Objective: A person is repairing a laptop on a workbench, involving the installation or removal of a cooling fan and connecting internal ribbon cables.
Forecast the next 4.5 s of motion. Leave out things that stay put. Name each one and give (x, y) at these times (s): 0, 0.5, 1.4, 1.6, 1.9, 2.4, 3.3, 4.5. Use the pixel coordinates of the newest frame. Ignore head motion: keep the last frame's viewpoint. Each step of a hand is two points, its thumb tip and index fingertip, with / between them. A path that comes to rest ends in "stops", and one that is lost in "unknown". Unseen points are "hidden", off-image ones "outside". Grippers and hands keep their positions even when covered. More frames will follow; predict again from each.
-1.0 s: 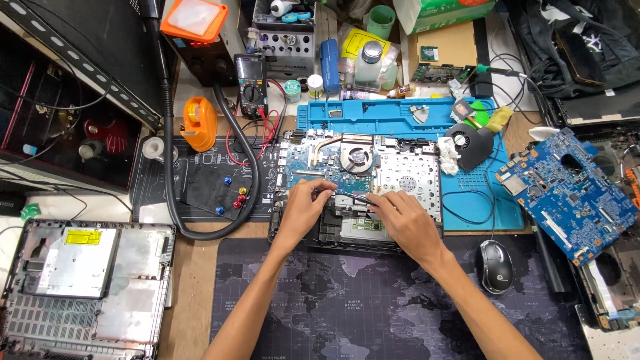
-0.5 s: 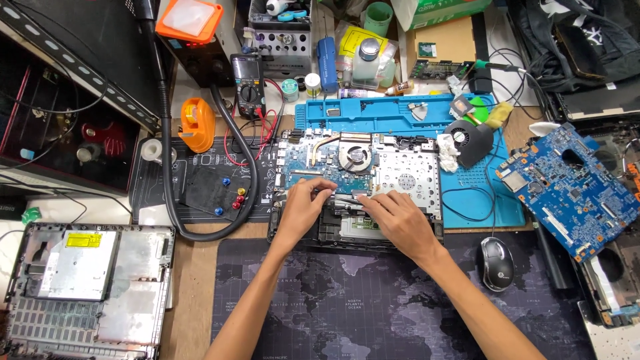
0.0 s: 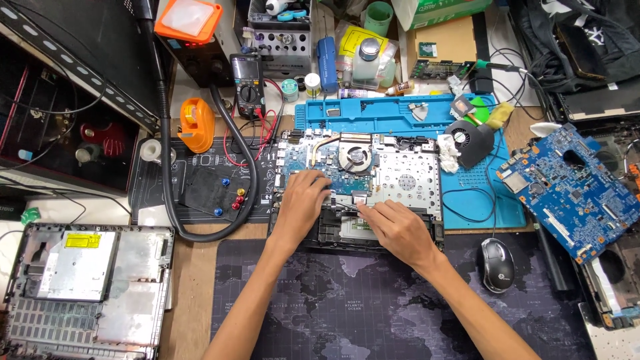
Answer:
thin dark metal tweezers: (351, 209) (349, 210) (346, 209) (346, 209) (347, 209) (346, 209) (368, 197) (303, 45)
left hand: (328, 190)/(330, 184) (325, 188)/(330, 182) (317, 215)/(331, 198) (317, 216)/(331, 197) (320, 215)/(332, 197) (328, 216)/(335, 191) (294, 171)/(300, 160) (283, 155)/(292, 145)
right hand: (363, 216)/(358, 210) (361, 218)/(358, 215) (359, 220)/(356, 217) (359, 220)/(356, 218) (359, 220)/(355, 216) (358, 219)/(355, 216) (368, 208)/(367, 204) (302, 40)/(300, 38)

